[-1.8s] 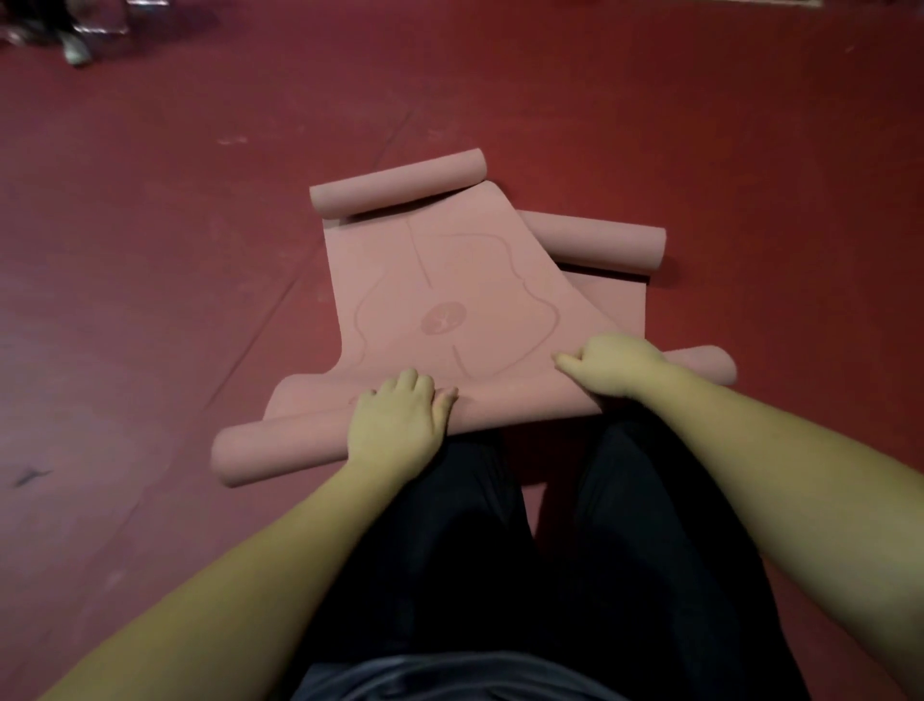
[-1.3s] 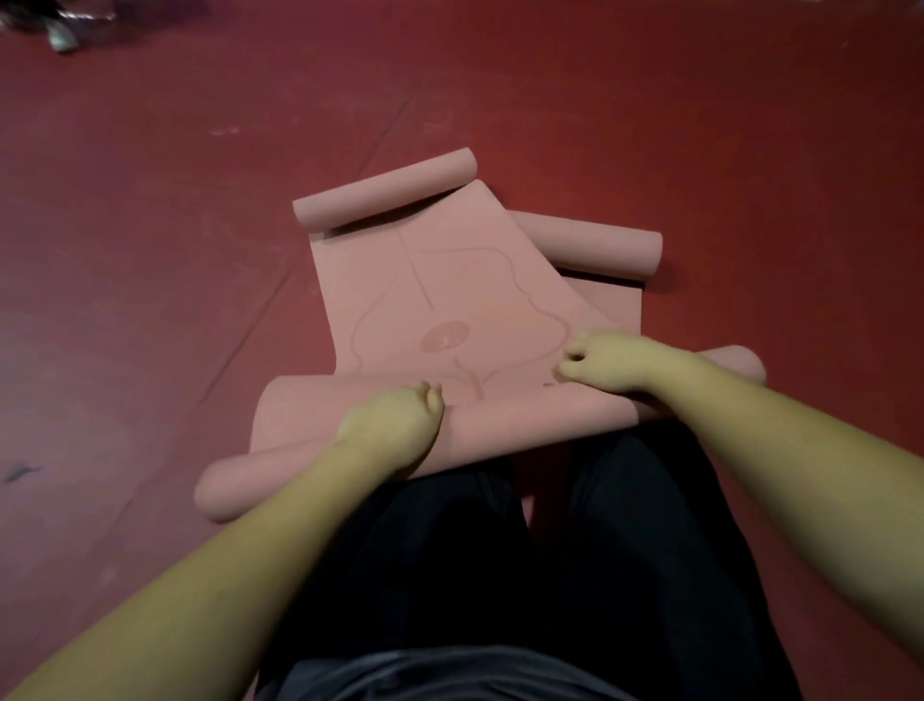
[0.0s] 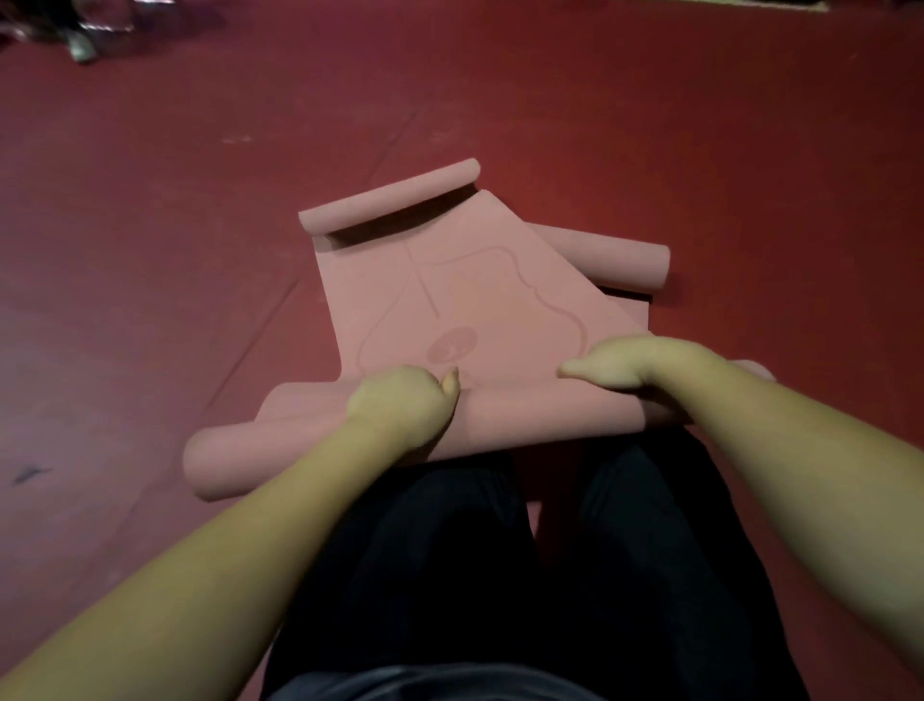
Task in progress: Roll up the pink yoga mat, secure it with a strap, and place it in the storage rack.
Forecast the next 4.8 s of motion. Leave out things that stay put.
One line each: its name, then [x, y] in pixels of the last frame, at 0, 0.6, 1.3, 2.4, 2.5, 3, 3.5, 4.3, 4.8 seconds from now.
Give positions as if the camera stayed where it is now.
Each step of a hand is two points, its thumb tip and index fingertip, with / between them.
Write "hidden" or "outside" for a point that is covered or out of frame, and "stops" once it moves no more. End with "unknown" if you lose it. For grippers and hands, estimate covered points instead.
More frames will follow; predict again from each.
pink yoga mat with line pattern: [465, 364] [475, 371] [464, 362] [466, 372] [463, 370] [446, 370] [450, 377] stops
left hand: [450, 366]/[423, 399] [444, 384]/[427, 388] [461, 405]/[422, 425] [433, 361]/[416, 385] [456, 387]/[418, 404] [468, 428]/[426, 393] [469, 418]/[437, 403] [464, 450]/[436, 382] [461, 447]/[445, 411]
right hand: [558, 365]/[583, 362] [601, 372]/[614, 383] [588, 349]/[605, 364] [570, 373]/[606, 389] [567, 364]/[599, 384] [545, 342]/[581, 337] [546, 373]/[577, 379] [536, 349]/[567, 354] [538, 362]/[566, 377]

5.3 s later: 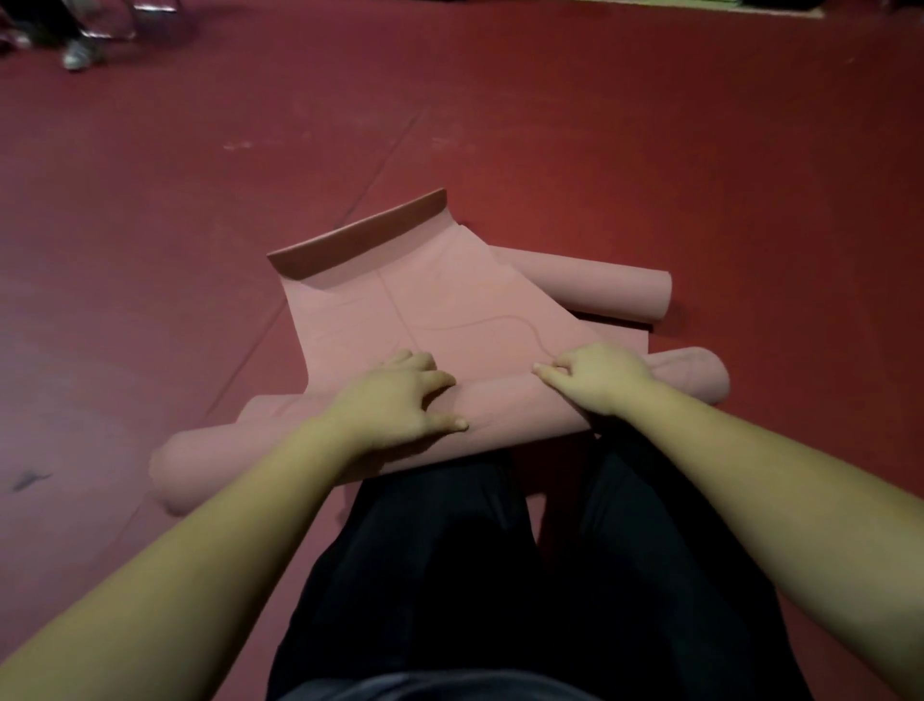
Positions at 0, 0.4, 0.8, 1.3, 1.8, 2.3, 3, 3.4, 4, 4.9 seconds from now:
pink yoga mat with line pattern: [455, 376] [452, 371] [453, 387] [454, 381] [458, 372] [459, 395] [467, 384] [471, 396] stops
left hand: [467, 418]/[456, 375] [467, 439]/[444, 367] [470, 452]/[443, 406] [467, 420]/[455, 395] [467, 440]/[451, 357] [470, 454]/[457, 406] [484, 452]/[467, 370] [488, 464]/[461, 390] [487, 449]/[474, 410] [483, 462]/[463, 379]
right hand: [535, 367]/[558, 380] [529, 350]/[559, 365] [525, 356]/[546, 360] [533, 362]/[561, 378] [526, 344]/[549, 354] [520, 358]/[539, 363] [530, 366]/[564, 380] [522, 350]/[556, 355] [543, 368]/[568, 377] [529, 345]/[549, 342]

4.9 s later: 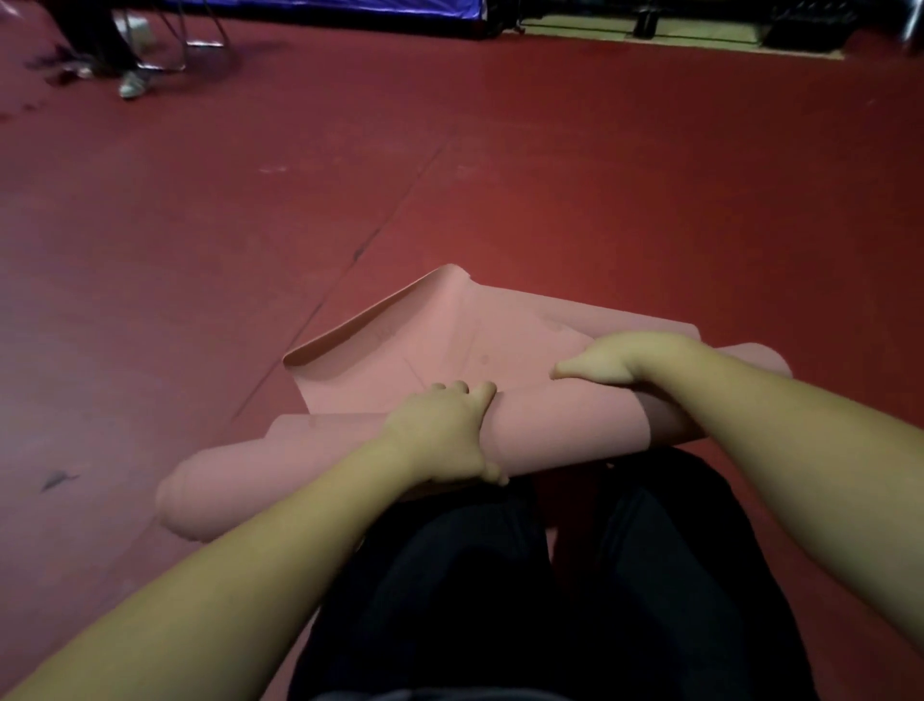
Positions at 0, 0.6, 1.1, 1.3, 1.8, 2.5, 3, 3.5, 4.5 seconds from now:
pink yoga mat with line pattern: [491, 416] [502, 426] [497, 425] [470, 434] [492, 439] [503, 415] [494, 404] [488, 415] [480, 408]
left hand: [505, 479]/[487, 398] [516, 476]/[497, 419] [519, 461]/[504, 395] [505, 499]/[508, 393] [504, 494]/[504, 407] [504, 432]/[506, 391] [506, 455]/[502, 367] [494, 454]/[491, 399] [499, 451]/[504, 367]
right hand: [552, 367]/[570, 365] [590, 370]/[612, 392] [597, 367]/[623, 386] [595, 363]/[623, 377] [603, 389]/[613, 394] [589, 363]/[609, 385] [585, 353]/[610, 362] [568, 352]/[588, 369] [569, 352]/[599, 369]

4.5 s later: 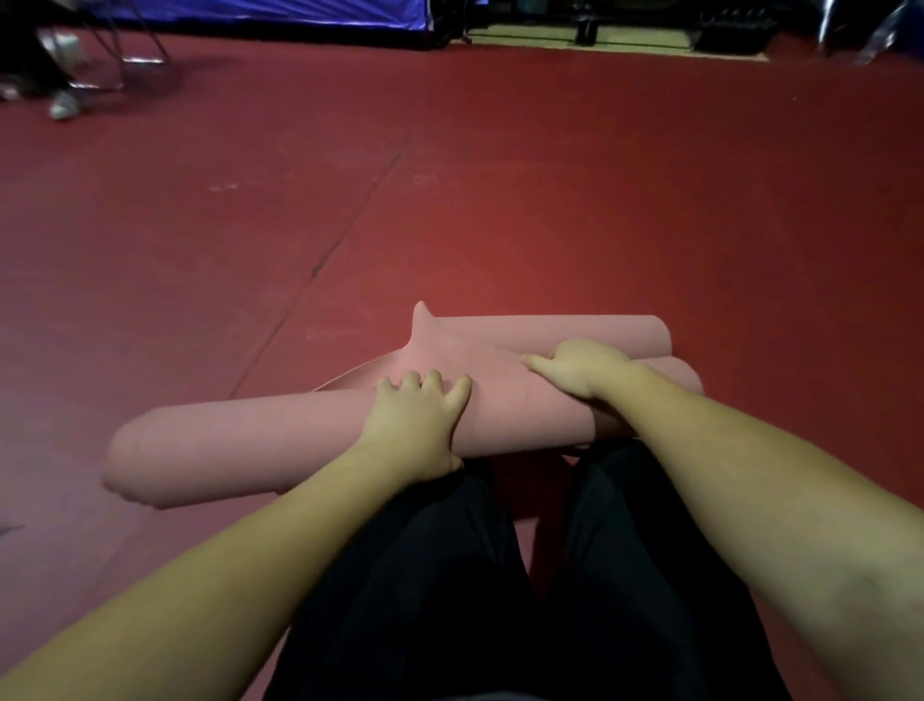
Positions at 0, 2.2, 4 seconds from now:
pink yoga mat with line pattern: [440, 416] [427, 443] [402, 431]
left hand: [460, 458]/[459, 374] [450, 464]/[442, 392] [427, 441]/[430, 379]
right hand: [522, 354]/[555, 368] [498, 366]/[520, 383] [478, 352]/[503, 366]

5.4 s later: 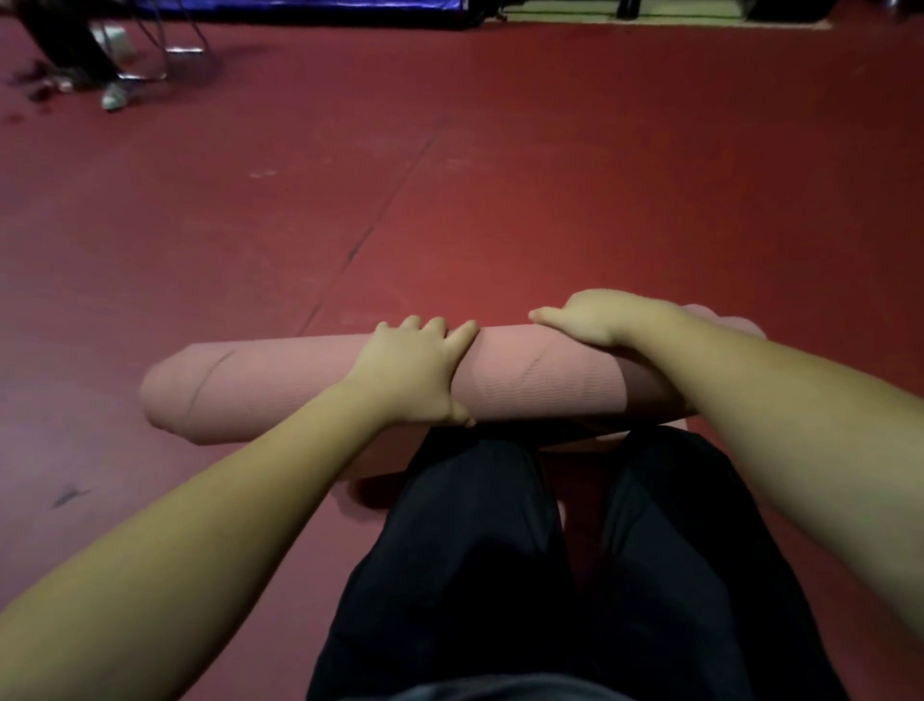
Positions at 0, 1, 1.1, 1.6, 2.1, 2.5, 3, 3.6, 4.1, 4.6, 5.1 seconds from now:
pink yoga mat with line pattern: [462, 376] [464, 388] [464, 391] [463, 375] [456, 392] [455, 396] [454, 382] [453, 369] [459, 410] [462, 385] [470, 367]
left hand: [474, 420]/[471, 318] [470, 391]/[475, 356] [480, 384]/[473, 341] [457, 427]/[461, 323] [464, 440]/[458, 329] [451, 422]/[453, 352] [467, 399]/[450, 338] [445, 421]/[448, 310] [441, 463]/[440, 362] [456, 421]/[455, 344] [451, 430]/[450, 310]
right hand: [531, 310]/[565, 327] [523, 331]/[554, 338] [526, 331]/[554, 340] [527, 318]/[561, 331] [526, 312]/[562, 325] [510, 325]/[538, 337] [520, 324]/[550, 342] [525, 294]/[559, 312] [504, 325]/[539, 336] [521, 323]/[557, 343] [523, 290]/[555, 304]

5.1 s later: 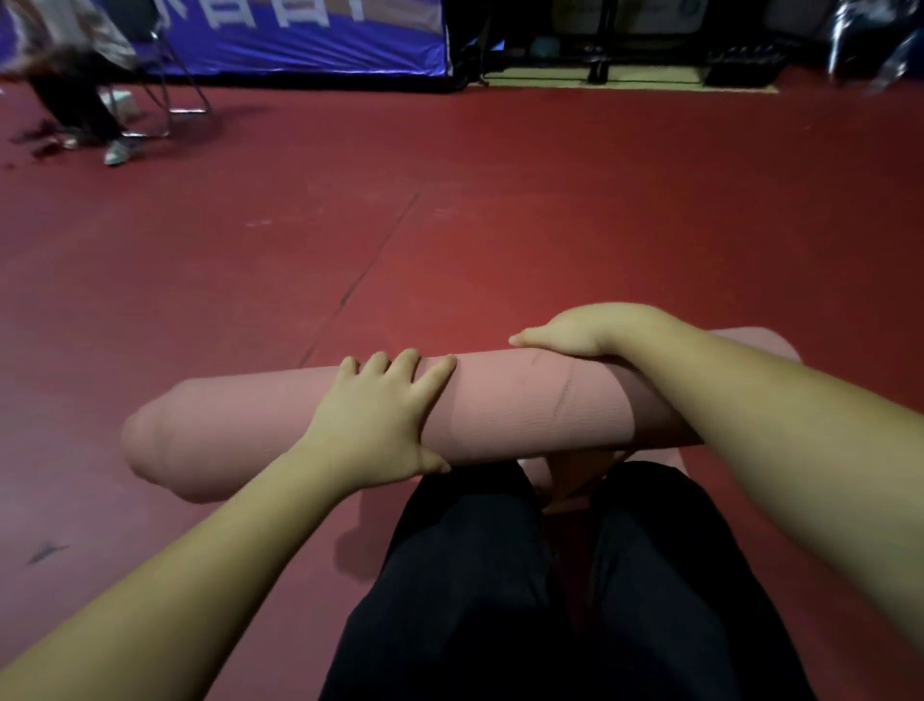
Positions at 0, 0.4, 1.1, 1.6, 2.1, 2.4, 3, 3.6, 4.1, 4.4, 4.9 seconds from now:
pink yoga mat with line pattern: [462, 409] [514, 460] [518, 430] [502, 404] [517, 380] [516, 363] [624, 101] [692, 378] [677, 457] [692, 457] [710, 445]
left hand: [446, 470]/[443, 356] [494, 537]/[496, 417] [513, 494]/[509, 394] [517, 423]/[506, 366] [524, 364]/[519, 359] [498, 344]/[492, 361] [541, 184]/[574, 136] [640, 356]/[656, 377] [632, 374]/[651, 389] [625, 347]/[664, 389] [668, 332]/[694, 342]
right hand: [510, 336]/[539, 348] [565, 400]/[580, 409] [557, 367]/[575, 377] [585, 361]/[583, 363] [583, 306]/[592, 320] [593, 351]/[585, 379] [609, 127]/[658, 119] [747, 380]/[697, 399] [724, 430]/[703, 430] [805, 387]/[744, 386] [786, 370]/[746, 357]

